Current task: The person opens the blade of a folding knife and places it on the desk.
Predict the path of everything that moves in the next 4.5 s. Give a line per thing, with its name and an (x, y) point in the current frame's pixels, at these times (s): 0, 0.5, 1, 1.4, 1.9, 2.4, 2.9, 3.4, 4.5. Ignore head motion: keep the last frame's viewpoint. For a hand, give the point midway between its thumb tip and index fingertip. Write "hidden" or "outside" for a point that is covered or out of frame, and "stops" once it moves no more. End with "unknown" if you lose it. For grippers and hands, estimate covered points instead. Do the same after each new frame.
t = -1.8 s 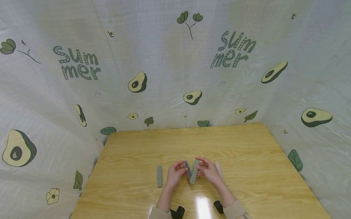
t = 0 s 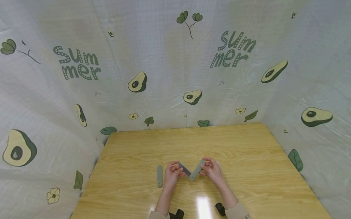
gray-green folding knife: (196, 171) (197, 170) (197, 168) (198, 167) (197, 166) (197, 165) (197, 164) (196, 164) (194, 158)

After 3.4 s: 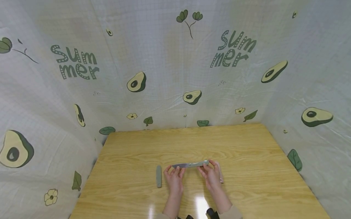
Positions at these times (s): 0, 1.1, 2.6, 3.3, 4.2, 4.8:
gray-green folding knife: (159, 176) (159, 176) (159, 176) (159, 176) (164, 176) (181, 172)
left hand: (175, 169) (176, 166) (153, 170) (151, 175) (161, 174) (179, 169)
right hand: (208, 165) (205, 163) (176, 168) (165, 171) (167, 170) (181, 165)

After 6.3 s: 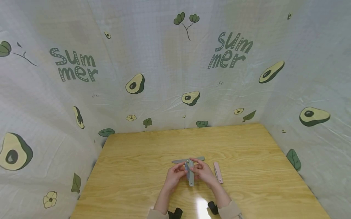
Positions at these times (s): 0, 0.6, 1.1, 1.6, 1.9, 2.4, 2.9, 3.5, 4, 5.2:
gray-green folding knife: (191, 173) (192, 174) (192, 173) (193, 173) (193, 173) (194, 172) (195, 171) (195, 169) stops
left hand: (188, 169) (187, 169) (184, 168) (182, 168) (181, 167) (180, 168) (179, 167) (178, 167) stops
right hand: (192, 166) (193, 165) (195, 164) (196, 164) (197, 164) (198, 164) (200, 164) (203, 163) stops

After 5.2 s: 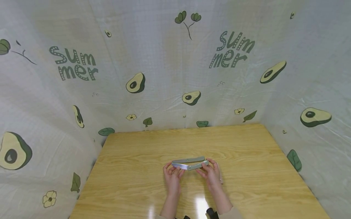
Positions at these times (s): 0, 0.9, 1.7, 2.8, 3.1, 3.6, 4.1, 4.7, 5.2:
left hand: (176, 167) (174, 169) (174, 169) (173, 176) (174, 177) (174, 175) (202, 167) (216, 167) (217, 168)
right hand: (206, 164) (206, 164) (206, 164) (206, 171) (206, 173) (209, 171) (228, 163) (227, 165) (225, 166)

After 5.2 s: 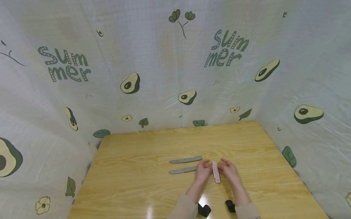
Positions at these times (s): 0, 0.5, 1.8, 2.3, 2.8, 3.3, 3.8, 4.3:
pink folding knife: (216, 172) (214, 172) (193, 178) stops
left hand: (214, 167) (212, 167) (192, 173) (192, 175) (191, 175) (191, 174) (191, 174) (188, 174)
right hand: (222, 164) (217, 164) (194, 169) (192, 170) (193, 170) (194, 170) stops

